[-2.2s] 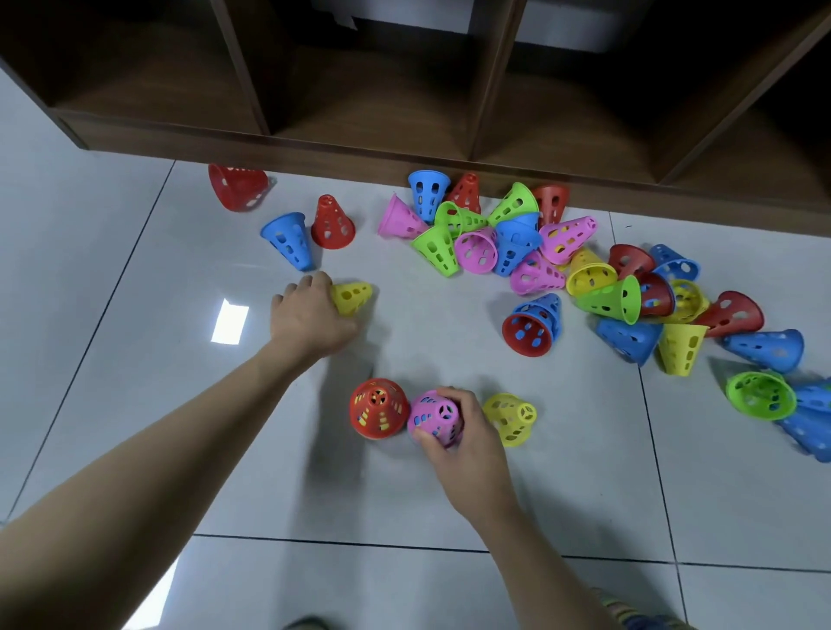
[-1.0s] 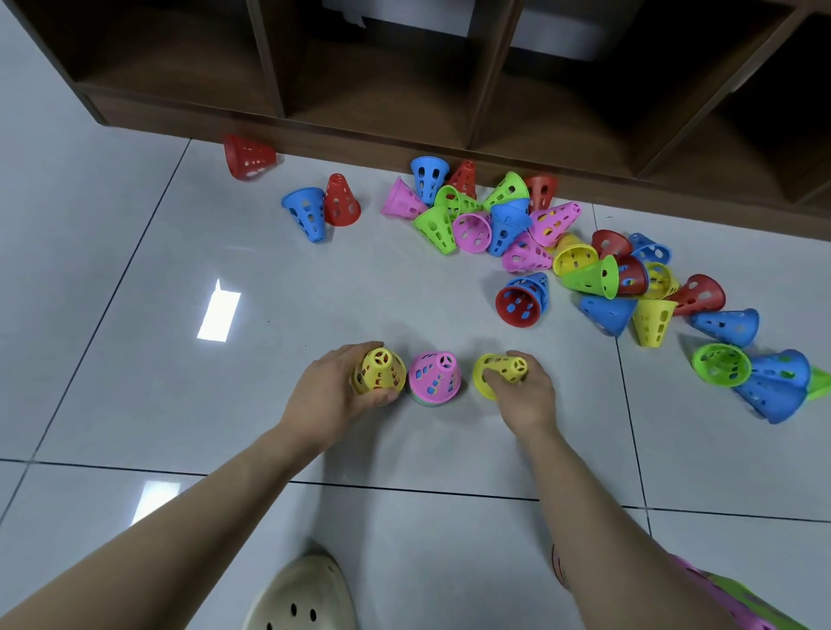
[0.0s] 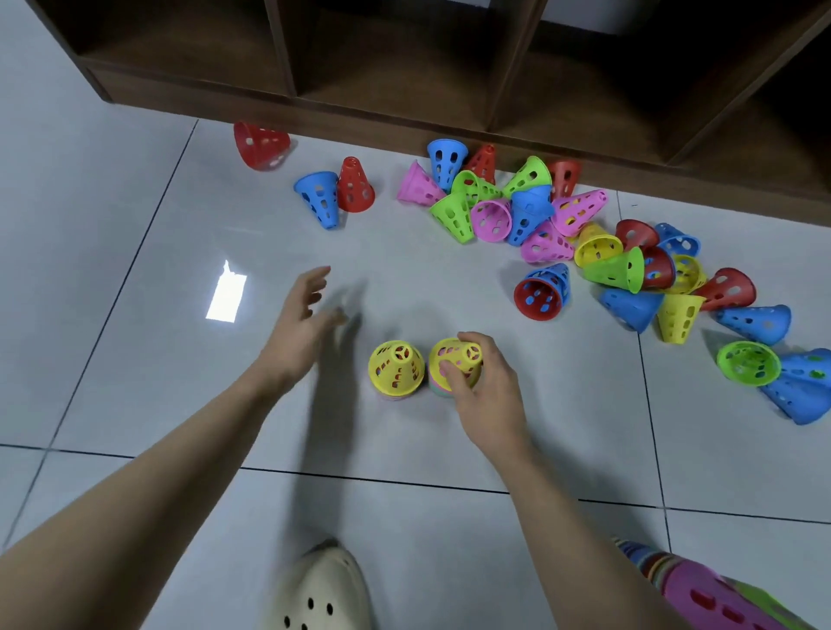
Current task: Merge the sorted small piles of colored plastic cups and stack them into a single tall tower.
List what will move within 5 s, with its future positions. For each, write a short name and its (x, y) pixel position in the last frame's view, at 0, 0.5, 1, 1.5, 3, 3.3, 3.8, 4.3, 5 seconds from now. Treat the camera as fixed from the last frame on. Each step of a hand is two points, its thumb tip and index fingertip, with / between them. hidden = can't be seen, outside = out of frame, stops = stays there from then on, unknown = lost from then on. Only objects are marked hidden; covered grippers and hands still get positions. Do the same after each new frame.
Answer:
yellow perforated cup: (454, 364) (460, 343) (458, 347) (458, 347) (458, 347) hidden hidden hidden hidden
blue perforated cup: (319, 197) (325, 195) (327, 213) (320, 254) (403, 359) stops
blue perforated cup: (551, 279) (551, 279) (551, 279) (551, 281) (483, 299) (463, 337) (461, 349) stops
blue perforated cup: hidden hidden hidden hidden hidden (546, 356) (546, 356) (542, 343) (580, 284)
red perforated cup: (538, 299) (538, 299) (538, 299) (542, 304) hidden hidden hidden (544, 332) (544, 332)
left hand: (343, 317)/(330, 270) (344, 230)/(320, 169) (323, 237)/(318, 182) (346, 274)/(332, 265) (418, 379)/(403, 331) (418, 380)/(401, 333) (401, 388)/(395, 331) (392, 273)/(414, 242) (432, 230)/(473, 194)
right hand: (446, 364)/(461, 340) (445, 343)/(468, 308) (555, 267)/(566, 271) (557, 268)/(559, 275) (465, 316)/(489, 290) (451, 351)/(470, 321) (494, 358)/(517, 313) (523, 351)/(536, 338) (536, 311)/(542, 310)

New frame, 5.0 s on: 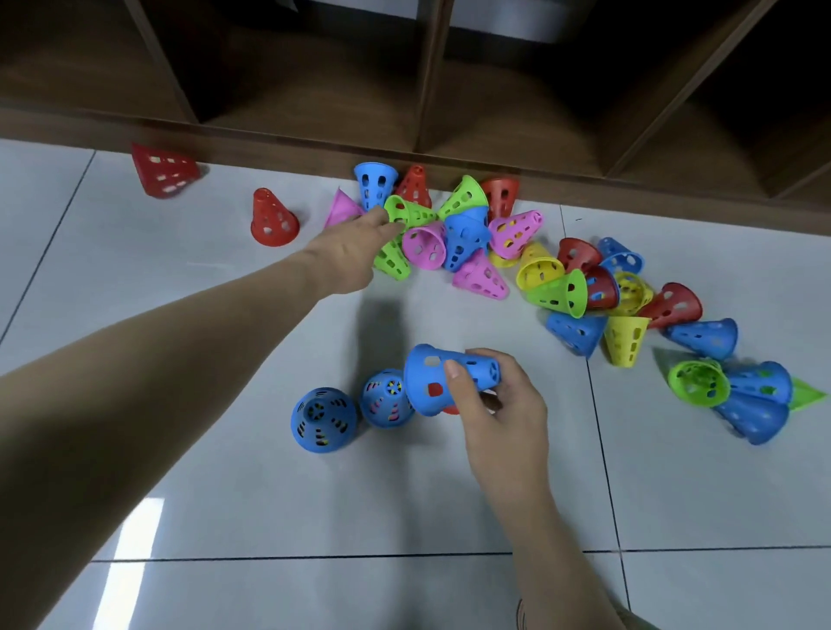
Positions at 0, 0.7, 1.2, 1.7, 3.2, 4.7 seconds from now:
blue perforated cup: (445, 377) (380, 403) (361, 414) (350, 422) (350, 422) hidden
red perforated cup: (453, 409) (453, 409) (453, 409) (453, 409) (386, 383) (388, 397)
green perforated cup: (392, 260) (288, 336) (237, 374) (313, 423) (325, 424) (325, 424)
red perforated cup: (273, 218) (273, 218) (273, 218) (273, 218) (273, 218) (290, 361)
left hand: (356, 265)/(399, 223) (277, 362)/(253, 325) (250, 383)/(240, 353) (331, 445)/(313, 405) (259, 251)/(222, 224) (281, 373)/(271, 344)
right hand: (450, 365)/(460, 361) (381, 400)/(398, 371) (369, 409)/(385, 375) (376, 423)/(395, 361) (378, 382)/(401, 360) (372, 407)/(387, 376)

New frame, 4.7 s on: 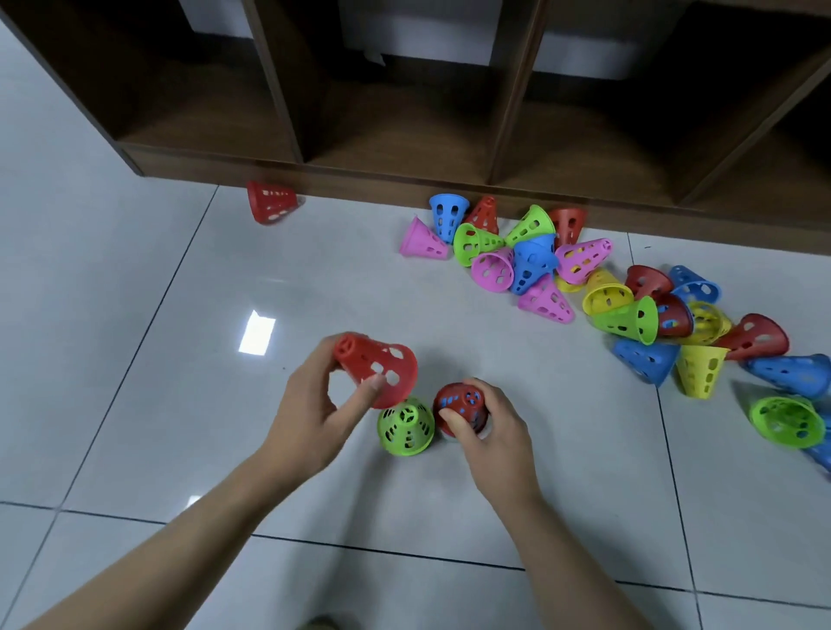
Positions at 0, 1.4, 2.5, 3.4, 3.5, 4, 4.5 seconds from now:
red perforated cup: (378, 368) (415, 427) (415, 427) (415, 427) (415, 427) hidden hidden
red perforated cup: (271, 201) (266, 189) (321, 250) (349, 340) (374, 375) (408, 433) (405, 434)
pink perforated cup: (423, 242) (423, 242) (410, 244) (456, 301) (462, 328) (485, 387) (460, 410)
left hand: (380, 375)/(370, 350) (267, 214)/(241, 166) (343, 249)/(306, 257) (365, 344)/(344, 332) (391, 389)/(367, 352) (411, 457)/(407, 416) (366, 346)/(350, 297)
right hand: (446, 415)/(461, 387) (423, 284)/(434, 253) (402, 253)/(412, 211) (434, 324)/(460, 299) (442, 344)/(462, 320) (466, 403)/(479, 370) (447, 422)/(461, 392)

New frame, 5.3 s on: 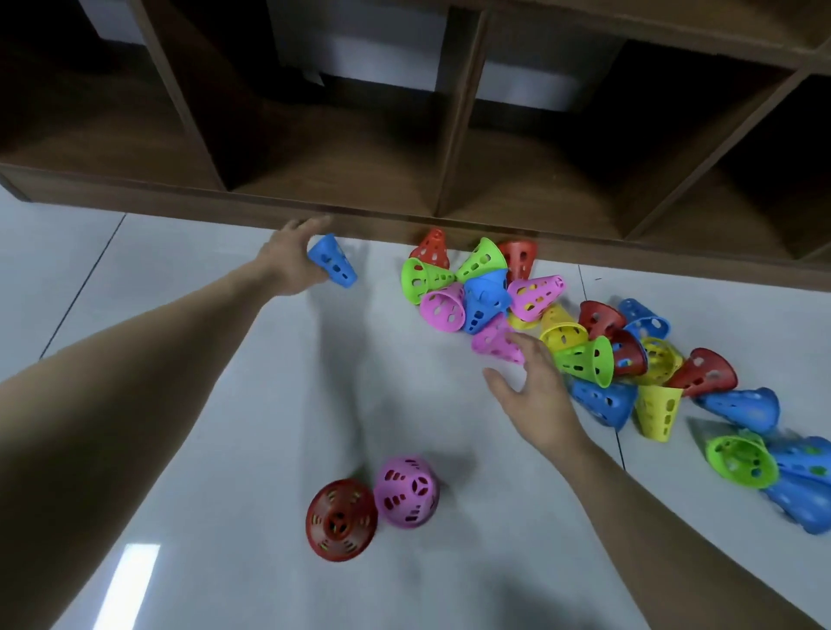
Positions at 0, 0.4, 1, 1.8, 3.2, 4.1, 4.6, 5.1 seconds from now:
blue perforated cup: (332, 260) (328, 275) (336, 319) (331, 534) (478, 473) (478, 473) hidden hidden
pink perforated cup: (496, 339) (488, 341) (469, 362) (425, 477) (547, 472) (547, 472) (547, 472) hidden
blue perforated cup: (483, 303) (483, 303) (483, 303) (483, 303) (408, 349) (509, 428) (490, 482) (489, 484)
green perforated cup: (588, 361) (588, 361) (588, 361) (588, 361) (591, 359) (587, 421) (618, 434) (542, 467)
left hand: (323, 274)/(326, 219) (324, 299)/(329, 249) (352, 341)/(341, 319) (343, 559)/(347, 497) (399, 369)/(424, 315) (545, 470)/(516, 408) (490, 505)/(498, 467) (490, 508)/(496, 467)
right hand: (487, 373)/(504, 338) (471, 370)/(506, 328) (476, 378)/(481, 362) (436, 479)/(430, 446) (610, 385)/(619, 329) (596, 452)/(603, 422) (626, 468)/(635, 436) (596, 496)/(589, 449)

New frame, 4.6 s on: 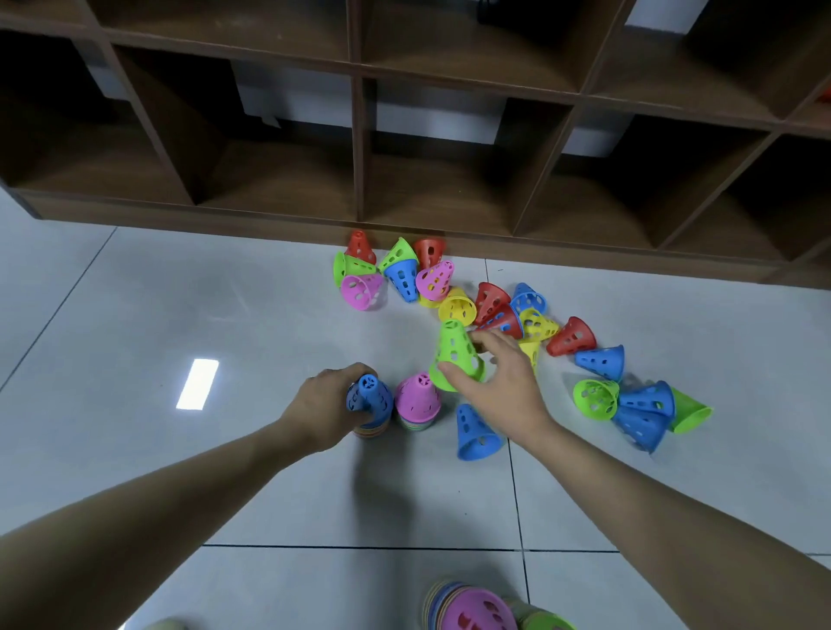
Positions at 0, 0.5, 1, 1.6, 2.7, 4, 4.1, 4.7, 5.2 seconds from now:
green perforated cup: (456, 356) (418, 394) (418, 394) (418, 394) hidden hidden hidden hidden hidden
blue perforated cup: (475, 434) (475, 434) (440, 436) (469, 379) (422, 374) (423, 395) stops
pink perforated cup: (361, 290) (361, 290) (361, 290) (361, 290) (369, 290) (375, 409) (375, 409) (433, 385) (442, 381)
left hand: (366, 412)/(374, 386) (368, 416)/(374, 387) (370, 421)/(375, 393) (339, 423)/(366, 377) (376, 317)/(370, 279) (376, 420)/(378, 383) (379, 417)/(379, 382) (442, 387)/(438, 358) (467, 310)/(469, 292)
right hand: (441, 366)/(456, 349) (448, 406)/(448, 376) (436, 405)/(442, 427) (473, 371)/(468, 384) (420, 399)/(420, 363) (508, 377)/(533, 377) (502, 369)/(523, 374) (517, 370)/(525, 377) (548, 357)/(559, 349)

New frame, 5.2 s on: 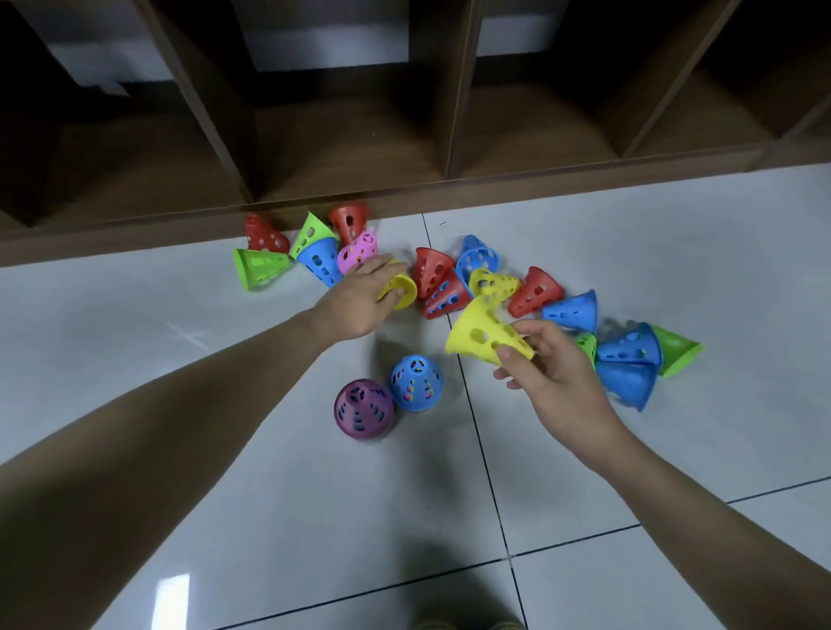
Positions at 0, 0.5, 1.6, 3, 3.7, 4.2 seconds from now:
yellow perforated cup: (484, 334) (414, 381) (416, 385) hidden hidden hidden
yellow perforated cup: (400, 290) (359, 335) (362, 411) (360, 410) hidden hidden
yellow perforated cup: hidden hidden hidden (295, 416) (366, 409) (381, 405)
green perforated cup: (584, 347) (584, 347) (543, 385) (413, 383) (415, 381) (421, 380)
left hand: (400, 290)/(401, 265) (359, 341)/(351, 318) (361, 418)/(360, 397) (300, 419)/(281, 399) (370, 424)/(340, 398) (408, 402)/(383, 354)
right hand: (495, 347)/(507, 332) (411, 393)/(420, 361) (536, 377)/(554, 360) (411, 397)/(414, 362) (412, 405)/(418, 350) (583, 378)/(592, 359)

